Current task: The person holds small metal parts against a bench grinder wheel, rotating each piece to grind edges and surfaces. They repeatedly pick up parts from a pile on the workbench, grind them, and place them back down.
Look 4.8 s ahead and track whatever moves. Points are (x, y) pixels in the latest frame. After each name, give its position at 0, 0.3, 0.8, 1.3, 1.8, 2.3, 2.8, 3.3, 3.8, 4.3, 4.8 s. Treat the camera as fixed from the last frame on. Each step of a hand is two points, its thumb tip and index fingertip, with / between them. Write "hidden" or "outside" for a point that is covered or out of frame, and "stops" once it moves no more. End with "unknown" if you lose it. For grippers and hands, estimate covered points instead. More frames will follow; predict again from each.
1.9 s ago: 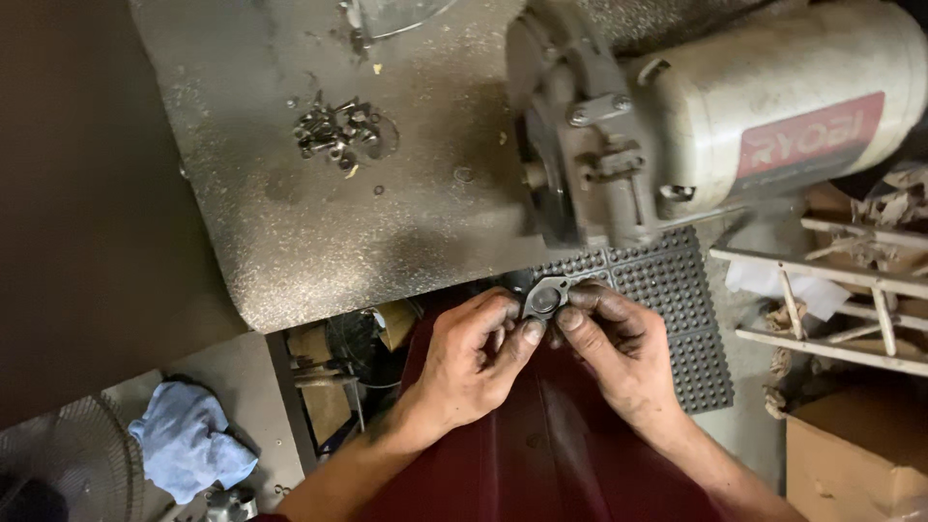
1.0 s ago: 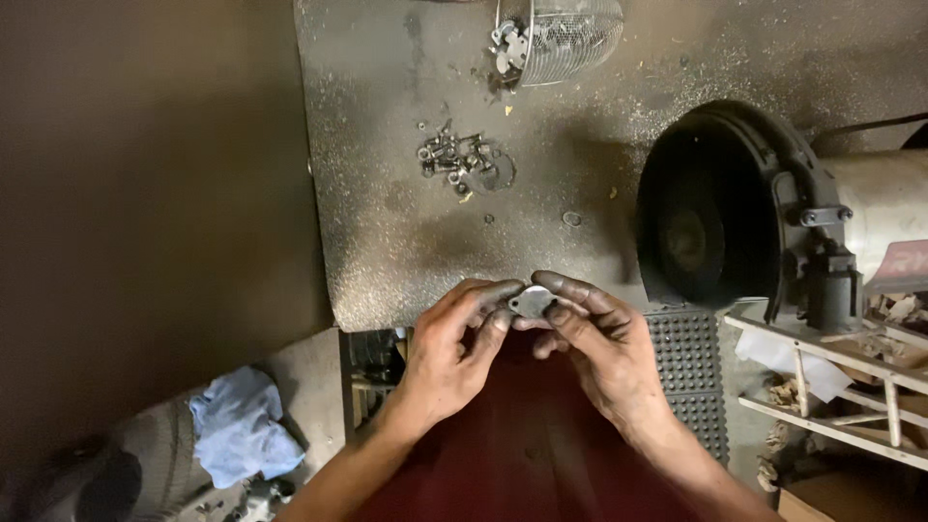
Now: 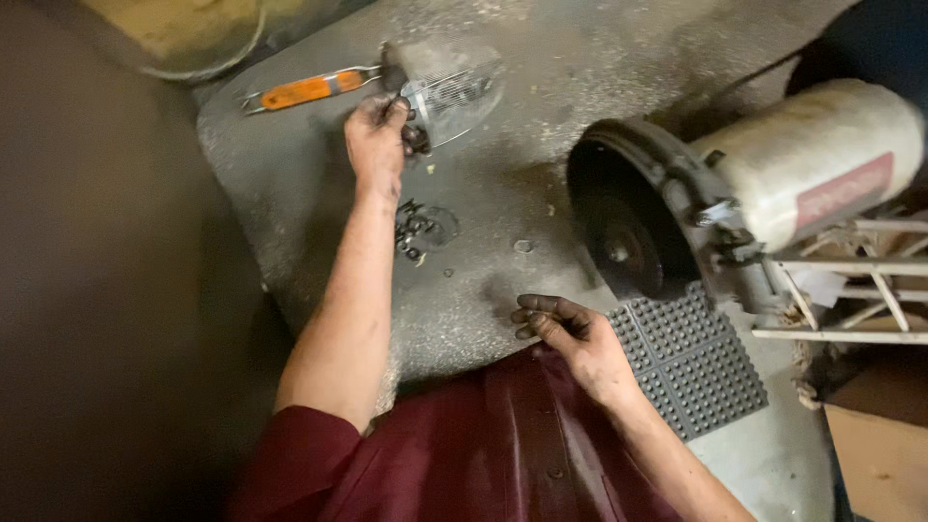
oval metal flange plate: (412, 99) (486, 73) (486, 73) (486, 73) (486, 73) hidden hidden hidden hidden hidden hidden
thin metal ring washer: (523, 246) (523, 246) (523, 246) (547, 274) (575, 307) (653, 323) (642, 306) (651, 331) (649, 303) (655, 321) (643, 303)
left hand: (399, 99)/(397, 98) (430, 99)/(435, 101) (411, 169)/(410, 160) (481, 269)/(482, 257) (573, 292)/(573, 295) (669, 320)/(662, 329) (653, 311)/(651, 316) (664, 343)/(659, 336) (659, 310)/(656, 319) (678, 339)/(670, 343) (660, 311)/(659, 318)
right hand: (532, 317)/(520, 302) (555, 306)/(542, 292) (528, 280)/(534, 271) (518, 268)/(525, 252) (584, 323)/(588, 316) (692, 332)/(687, 330) (684, 312)/(684, 318) (687, 335)/(687, 334) (681, 318)/(690, 326) (699, 337)/(700, 343) (684, 314)/(681, 323)

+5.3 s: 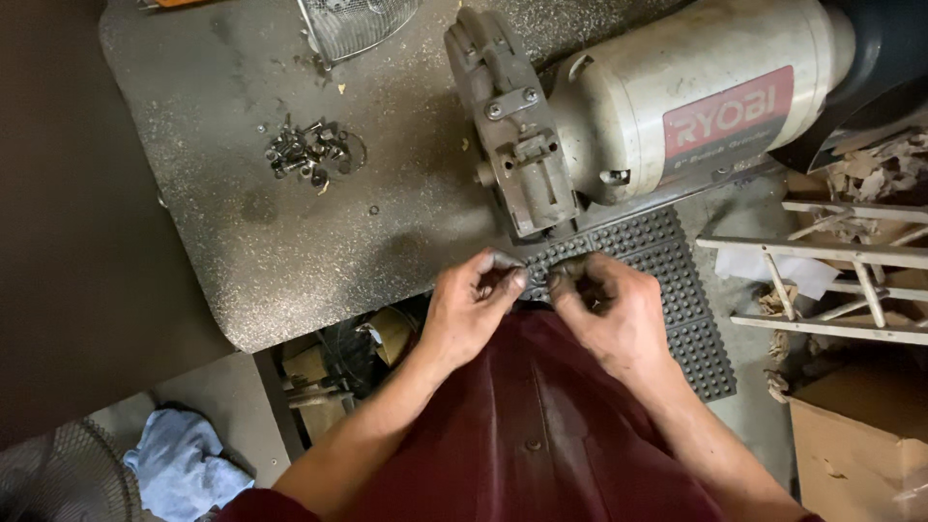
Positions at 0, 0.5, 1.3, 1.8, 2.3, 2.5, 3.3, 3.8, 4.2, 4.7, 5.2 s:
thin metal ring washer: (538, 273) (530, 247) (535, 250) (531, 247) (536, 264) (545, 255) (536, 264) (539, 246) (530, 248) (539, 253) (526, 246)
left hand: (524, 277)/(522, 274) (524, 247)/(520, 257) (518, 259)/(524, 267) (522, 247)/(521, 259) (527, 271)/(525, 263) (528, 256)/(532, 262) (526, 265)/(524, 266) (535, 247)/(534, 259) (525, 244)/(522, 251) (527, 252)/(527, 258) (520, 248)/(513, 257)
right hand: (554, 285)/(560, 283) (544, 255)/(544, 259) (548, 255)/(553, 267) (549, 245)/(553, 265) (555, 269)/(559, 271) (543, 265)/(552, 261) (551, 271)/(559, 274) (545, 257)/(553, 261) (543, 253)/(558, 264) (550, 262)/(563, 268) (542, 249)/(553, 268)

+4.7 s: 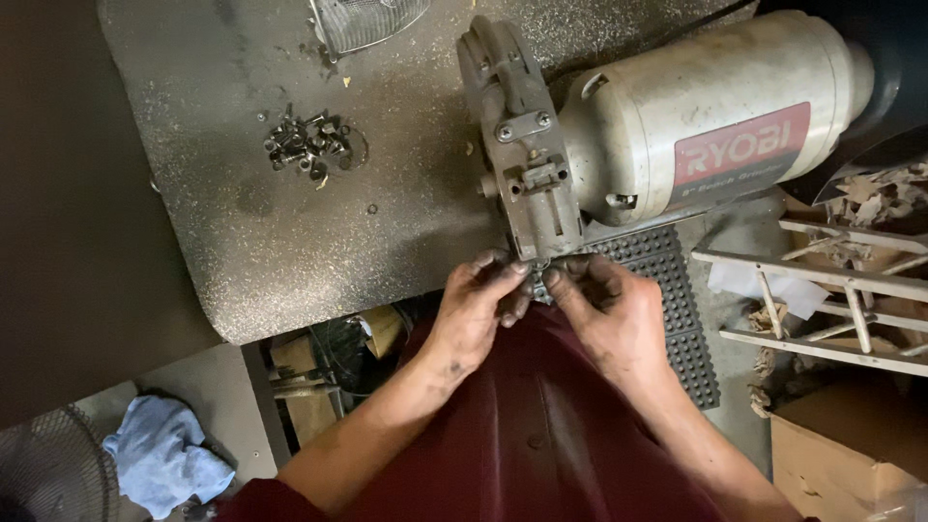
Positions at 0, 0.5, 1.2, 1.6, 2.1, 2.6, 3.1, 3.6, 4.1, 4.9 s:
thin metal ring washer: (538, 268) (526, 261) (533, 273) (533, 278) (521, 263) (514, 258) (518, 284) (549, 289) (540, 277) (528, 262)
left hand: (526, 267)/(525, 272) (519, 263)/(512, 271) (522, 287)/(519, 282) (528, 292)/(528, 294) (523, 276)/(523, 276) (518, 271)/(512, 271) (513, 294)/(511, 291) (529, 304)/(525, 286) (537, 276)/(536, 283) (523, 260)/(522, 265)
right hand: (549, 279)/(561, 285) (542, 265)/(551, 285) (551, 281)/(555, 283) (545, 283)/(547, 283) (542, 262)/(541, 270) (526, 260)/(527, 273) (531, 291)/(535, 291) (549, 290)/(548, 301) (546, 285)/(553, 285) (541, 264)/(544, 272)

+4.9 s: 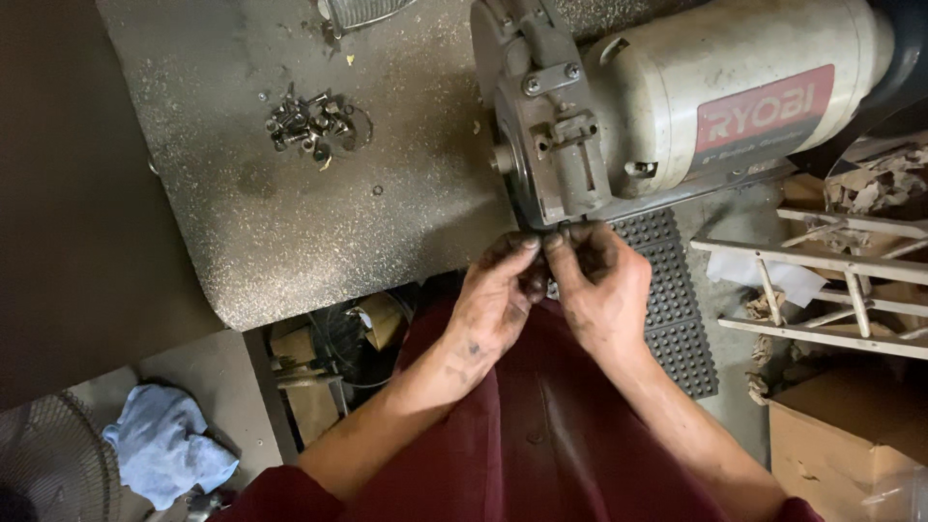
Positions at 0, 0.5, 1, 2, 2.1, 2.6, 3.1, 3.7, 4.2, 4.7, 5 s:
thin metal ring washer: (541, 238) (548, 240) (539, 242) (560, 252) (566, 249) (557, 235) (539, 238) (544, 240) (557, 263) (559, 259) (552, 243)
left hand: (536, 237)/(534, 243) (543, 240)/(543, 246) (536, 254)/(534, 253) (524, 384)/(546, 366) (514, 441)/(536, 425) (529, 263)/(535, 258) (536, 238)/(536, 241) (537, 238)/(538, 241) (551, 280)/(546, 284) (540, 260)/(542, 263) (544, 249)/(546, 255)
right hand: (556, 239)/(558, 248) (557, 242)/(561, 251) (544, 259)/(545, 264) (572, 266)/(575, 266) (573, 261)/(576, 267) (562, 246)/(575, 255) (547, 246)/(560, 253) (555, 242)/(557, 255) (565, 281)/(567, 287) (564, 280)/(566, 272) (568, 247)/(568, 251)

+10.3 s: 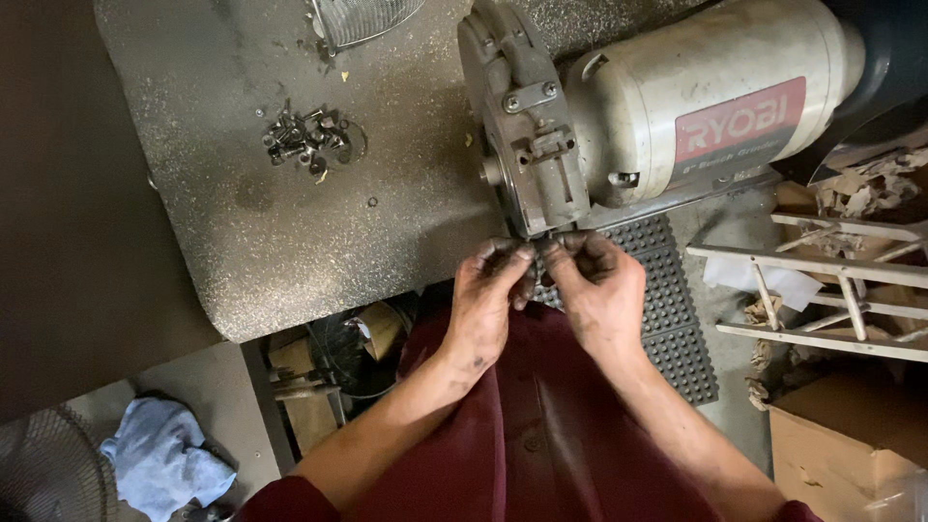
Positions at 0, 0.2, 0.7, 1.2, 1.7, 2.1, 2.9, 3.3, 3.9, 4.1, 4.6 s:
thin metal ring washer: (538, 244) (531, 245) (535, 245) (530, 245) (532, 248) (543, 274) (542, 273) (552, 239) (557, 245) (545, 241) (524, 268)
left hand: (530, 251)/(531, 256) (525, 259)/(527, 262) (525, 245)/(526, 252) (527, 247)/(530, 250) (527, 252)/(530, 255) (529, 287)/(527, 279) (536, 268)/(536, 266) (540, 277)/(546, 282) (528, 301)/(535, 298) (528, 306)/(534, 303) (504, 274)/(508, 262)
right hand: (551, 246)/(549, 254) (544, 255)/(546, 260) (538, 251)/(536, 249) (555, 258)/(553, 256) (556, 266)/(554, 261) (579, 264)/(567, 298) (537, 291)/(544, 288) (553, 254)/(562, 265) (559, 266)/(569, 275) (546, 256)/(556, 268) (534, 281)/(536, 283)

